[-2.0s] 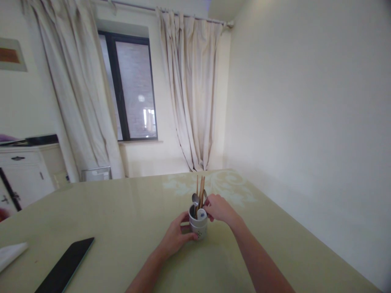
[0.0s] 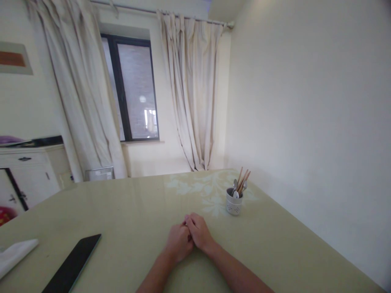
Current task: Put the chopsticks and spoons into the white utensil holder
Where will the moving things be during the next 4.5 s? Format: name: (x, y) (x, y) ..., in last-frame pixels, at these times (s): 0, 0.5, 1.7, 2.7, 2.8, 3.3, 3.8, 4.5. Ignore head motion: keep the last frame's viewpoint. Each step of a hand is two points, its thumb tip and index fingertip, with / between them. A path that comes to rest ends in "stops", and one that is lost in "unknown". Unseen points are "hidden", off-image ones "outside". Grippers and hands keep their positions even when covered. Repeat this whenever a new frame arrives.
white utensil holder: (233, 204) (233, 202) (184, 246) stops
bunch of wooden chopsticks: (243, 180) (243, 180) (182, 212) (153, 220) (149, 221) (157, 226) (156, 224) (155, 223)
left hand: (193, 238)/(197, 238) (188, 213)/(178, 226) (186, 185)/(187, 185) unknown
right hand: (186, 215)/(184, 227) (231, 198)/(249, 193) (182, 263)/(181, 228) (184, 260)/(183, 228) stops

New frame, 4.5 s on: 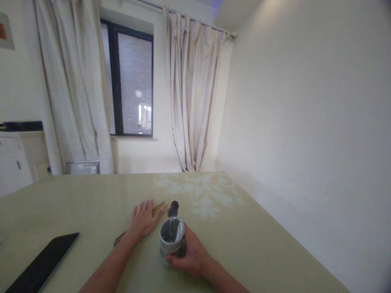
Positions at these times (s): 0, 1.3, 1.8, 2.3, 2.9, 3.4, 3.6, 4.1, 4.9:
metal spoon: (172, 217) (172, 217) (172, 217) (174, 211) (178, 183) (151, 206) (152, 210) (158, 206) (158, 206)
metal spoon: (175, 207) (175, 207) (175, 207) (175, 207) (175, 207) (177, 212) (179, 210) (178, 185) (145, 201)
bunch of wooden chopsticks: (141, 223) (150, 224) (158, 212) stops
left hand: (163, 210)/(153, 201) (161, 213)/(162, 205) (179, 199)/(179, 204) (174, 198)/(175, 206) (171, 189)/(175, 190) (144, 208)/(146, 211) (145, 211)/(146, 214) (160, 187)/(165, 185) (138, 205)/(142, 205)
right hand: (169, 263)/(171, 227) (165, 264)/(173, 226) (180, 225)/(187, 204) (181, 203)/(178, 203) (191, 179)/(190, 178) (176, 207)/(179, 206) (180, 200)/(179, 204) (193, 177)/(191, 179) (174, 228)/(180, 219)

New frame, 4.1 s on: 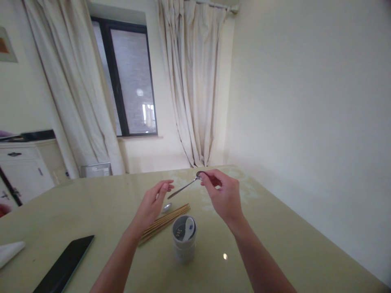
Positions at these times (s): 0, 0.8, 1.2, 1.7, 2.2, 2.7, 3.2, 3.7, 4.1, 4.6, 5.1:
white ceramic spoon: (189, 229) (189, 232) (188, 232) (188, 229) (189, 228) (189, 229) (191, 211) (185, 191) (157, 205) (156, 209) (159, 209)
metal spoon: (186, 186) (155, 200) (158, 204) (164, 208) (164, 208) (166, 208) (167, 207) (165, 205) (163, 202) stops
left hand: (167, 186)/(173, 184) (149, 204)/(153, 204) (152, 208)/(155, 209) (155, 212)/(158, 214) (155, 214)/(157, 216) (155, 213)/(159, 214) (157, 211)/(160, 211) (180, 196)/(183, 197) (151, 208)/(152, 213) (149, 212)/(151, 214) (153, 209)/(155, 211)
right hand: (202, 175)/(199, 177) (186, 228)/(191, 217) (193, 222)/(190, 219) (193, 215)/(192, 217) (194, 215)/(192, 217) (194, 215)/(192, 217) (199, 198)/(200, 201) (194, 186)/(194, 188) (194, 184)/(197, 190) (188, 209)/(192, 210) (187, 215)/(191, 214)

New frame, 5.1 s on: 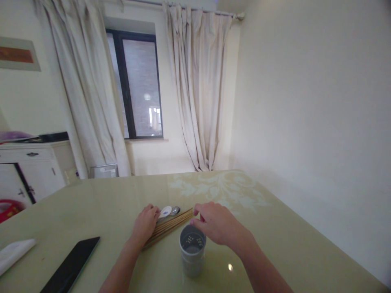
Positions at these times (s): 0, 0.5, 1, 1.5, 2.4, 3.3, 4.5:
white ceramic spoon: (163, 213) (160, 212) (156, 211) (150, 210) stops
wooden chopstick: hidden hidden hidden hidden hidden (172, 223) (185, 198)
left hand: (157, 213)/(159, 215) (153, 214)/(155, 214) (149, 211)/(151, 213) (144, 211)/(147, 213) (160, 214)/(161, 217) (167, 232)/(170, 229) (182, 205)/(180, 208)
right hand: (192, 221)/(197, 220) (192, 222)/(197, 221) (191, 224)/(196, 222) (191, 225)/(196, 222) (192, 224)/(197, 222) (200, 225)/(195, 226) (196, 191)/(195, 194)

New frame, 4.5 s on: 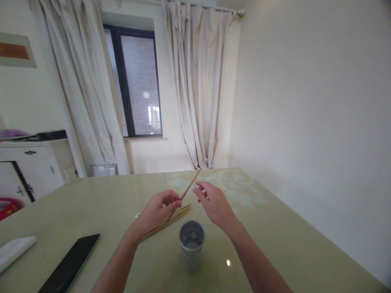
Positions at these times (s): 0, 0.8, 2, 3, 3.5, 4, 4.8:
wooden chopstick: (184, 195) (194, 216) (188, 215) stops
wooden chopstick: hidden (170, 217) (195, 216) stops
wooden chopstick: hidden hidden (170, 217) (201, 203) (195, 215) stops
wooden chopstick: hidden hidden hidden hidden (168, 216) (170, 203) (198, 212)
left hand: (181, 202)/(179, 206) (165, 224)/(167, 223) (165, 222)/(167, 221) (178, 198)/(177, 205) (162, 222)/(164, 221) (171, 208)/(169, 210) (163, 218)/(165, 219)
right hand: (195, 189)/(193, 191) (196, 200)/(195, 209) (197, 199)/(197, 209) (202, 183)/(201, 189) (202, 199)/(203, 211) (198, 191)/(201, 203) (202, 196)/(201, 207)

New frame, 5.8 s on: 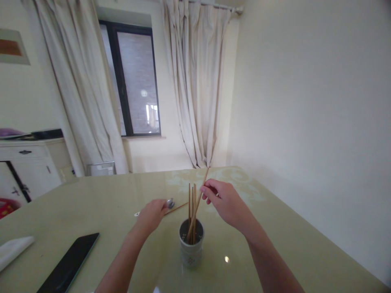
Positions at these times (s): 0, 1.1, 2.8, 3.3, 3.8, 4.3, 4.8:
white ceramic spoon: (152, 206) (152, 206) (152, 206) (152, 206) (152, 206) (154, 210) (177, 184)
metal spoon: (170, 203) hidden (196, 203) (191, 215) stops
metal spoon: (168, 203) (168, 203) (168, 203) (167, 194) (196, 186) (193, 214) (193, 224)
wooden chopstick: (199, 202) (194, 215) hidden hidden hidden hidden hidden
wooden chopstick: (168, 212) (191, 194) hidden hidden hidden hidden hidden
left hand: (168, 207)/(167, 212) (178, 196)/(178, 203) unknown
right hand: (202, 188)/(202, 198) (197, 183)/(195, 190) (197, 191)/(198, 201) (193, 193)/(195, 199) (208, 176)/(204, 178) (195, 201)/(193, 203) (192, 190)/(192, 188)

